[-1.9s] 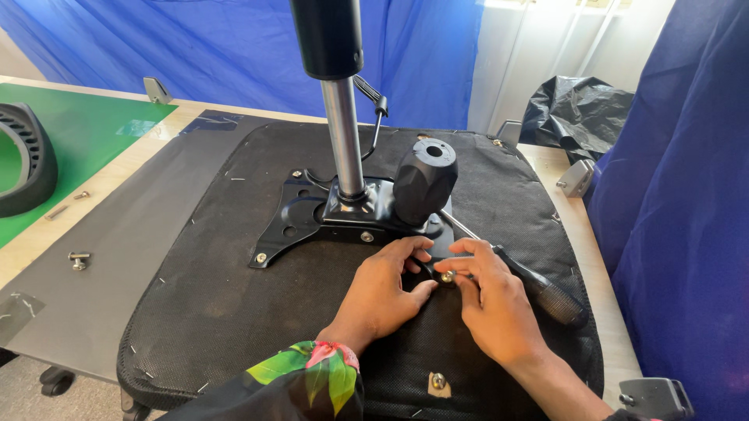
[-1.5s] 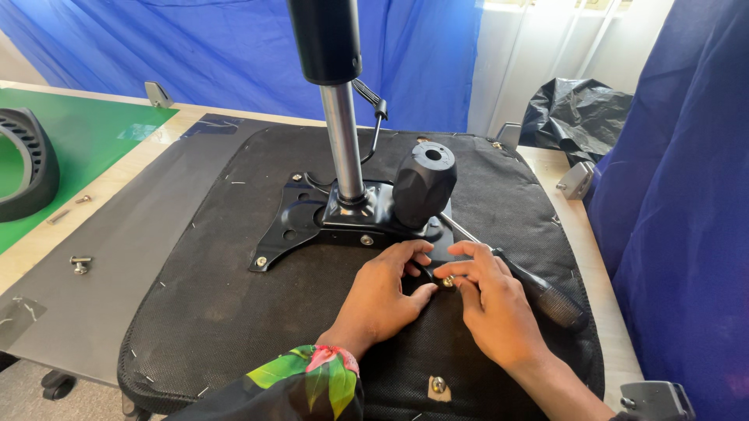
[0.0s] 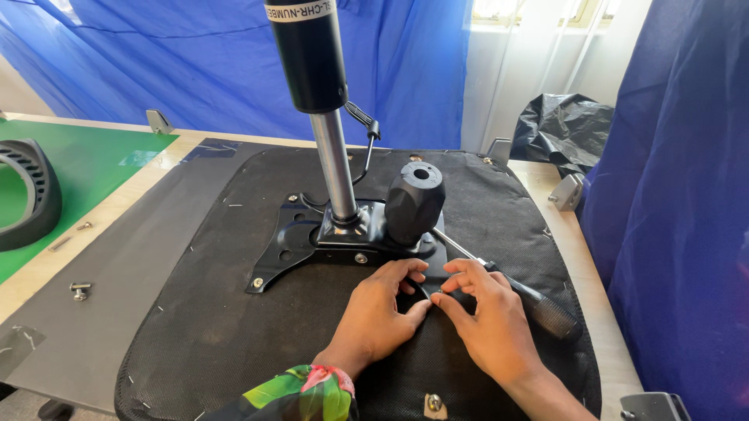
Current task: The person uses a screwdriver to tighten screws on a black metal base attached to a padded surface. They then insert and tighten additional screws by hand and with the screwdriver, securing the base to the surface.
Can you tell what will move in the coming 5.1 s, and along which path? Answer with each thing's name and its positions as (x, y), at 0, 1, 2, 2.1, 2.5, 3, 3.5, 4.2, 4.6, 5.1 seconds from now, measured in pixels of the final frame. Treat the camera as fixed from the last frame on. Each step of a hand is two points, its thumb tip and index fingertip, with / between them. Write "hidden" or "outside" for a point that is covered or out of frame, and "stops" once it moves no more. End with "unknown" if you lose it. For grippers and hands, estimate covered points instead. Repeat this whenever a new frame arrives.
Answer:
right hand: (438, 297)/(448, 267) (440, 300)/(436, 280) (436, 300)/(442, 276) (439, 300)/(437, 277) (437, 300)/(440, 271) (436, 298)/(442, 280) (437, 301)/(440, 278) (436, 301)/(441, 281) (432, 305)/(434, 274) (436, 304)/(434, 267)

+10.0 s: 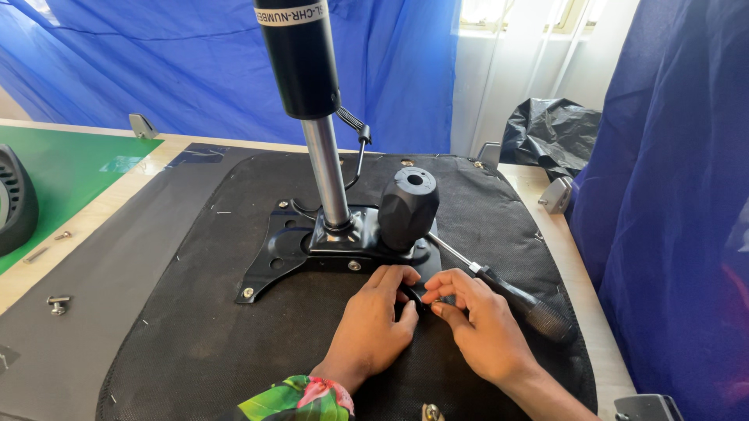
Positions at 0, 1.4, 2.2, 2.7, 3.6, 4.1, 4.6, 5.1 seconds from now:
left hand: (412, 306)/(413, 278) (410, 305)/(413, 278) (409, 304)/(412, 278) (409, 304)/(418, 291) (441, 306)/(428, 303) (440, 303)/(433, 298) (443, 291)/(426, 289) (440, 292)/(428, 291)
right hand: (434, 309)/(431, 286) (438, 306)/(430, 293) (432, 304)/(442, 297) (432, 305)/(435, 292) (453, 297)/(443, 277) (454, 299)/(445, 279) (435, 306)/(436, 285) (443, 305)/(434, 278)

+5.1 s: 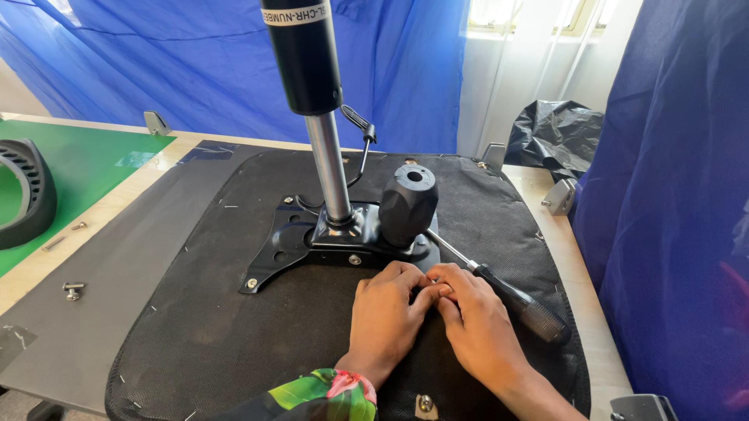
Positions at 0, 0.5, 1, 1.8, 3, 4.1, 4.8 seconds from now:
left hand: (439, 287)/(428, 286) (420, 272)/(413, 264) (421, 270)/(413, 263) (423, 271)/(416, 268) (424, 274)/(418, 278) stops
right hand: (443, 300)/(434, 274) (434, 312)/(436, 297) (437, 302)/(437, 279) (436, 303)/(428, 287) stops

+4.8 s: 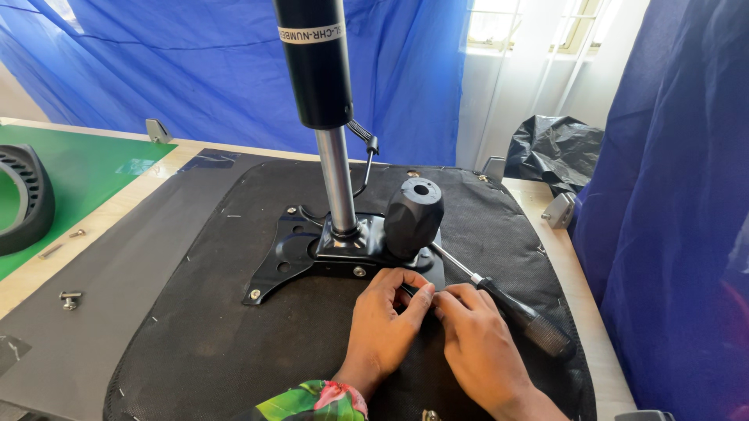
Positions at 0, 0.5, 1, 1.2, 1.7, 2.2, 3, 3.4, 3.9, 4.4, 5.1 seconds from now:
silver screw: (439, 305) (441, 306) (440, 302) (441, 303) (448, 292) (423, 296) (385, 302) (354, 292) (336, 277) (318, 278) (307, 279)
left hand: (428, 289)/(423, 290) (429, 299)/(428, 295) (425, 305)/(433, 291) (426, 304)/(435, 290) (441, 299)/(432, 291) (425, 287)/(414, 309) (392, 302)/(390, 300) (368, 295)/(367, 294) (356, 283)/(357, 282) (340, 280)/(341, 279) (328, 272)/(335, 258)
right hand: (444, 316)/(435, 300) (445, 316)/(439, 299) (446, 312)/(441, 296) (445, 301)/(446, 292) (454, 293)/(454, 281) (436, 298)/(434, 293) (400, 304)/(403, 297) (377, 299)/(380, 290) (364, 286)/(367, 278) (351, 286)/(349, 276) (348, 287)/(345, 264)

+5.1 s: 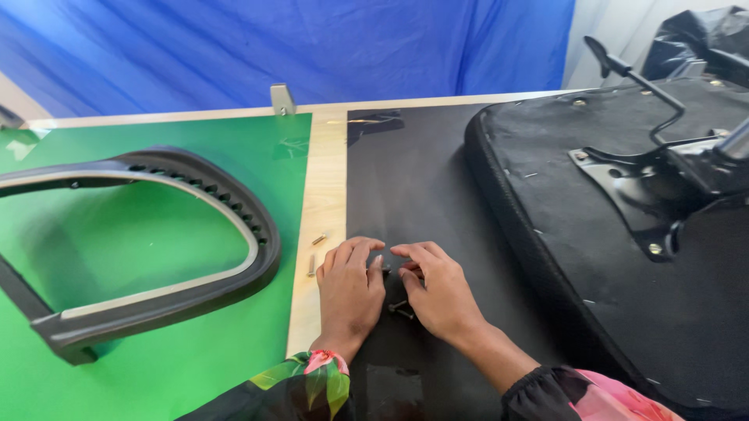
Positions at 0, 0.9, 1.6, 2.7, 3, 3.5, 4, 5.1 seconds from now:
silver screw: (385, 270) (153, 299) stops
black-handled screwdriver: (558, 254) (558, 254) (473, 230) (450, 225) (436, 232) (412, 230) (430, 235) (408, 207)
left hand: (378, 261)/(379, 247) (365, 274)/(348, 239) (411, 285)/(398, 246) (404, 291)/(403, 274) (401, 287)/(402, 273) (404, 287)/(401, 271) (405, 287)/(400, 271) (402, 279)/(405, 264)
right hand: (405, 272)/(394, 250) (444, 266)/(446, 248) (480, 253)/(505, 232) (460, 204)/(493, 192) (456, 204)/(497, 186) (440, 209)/(466, 176) (489, 207)/(466, 186) (439, 165)/(445, 143)

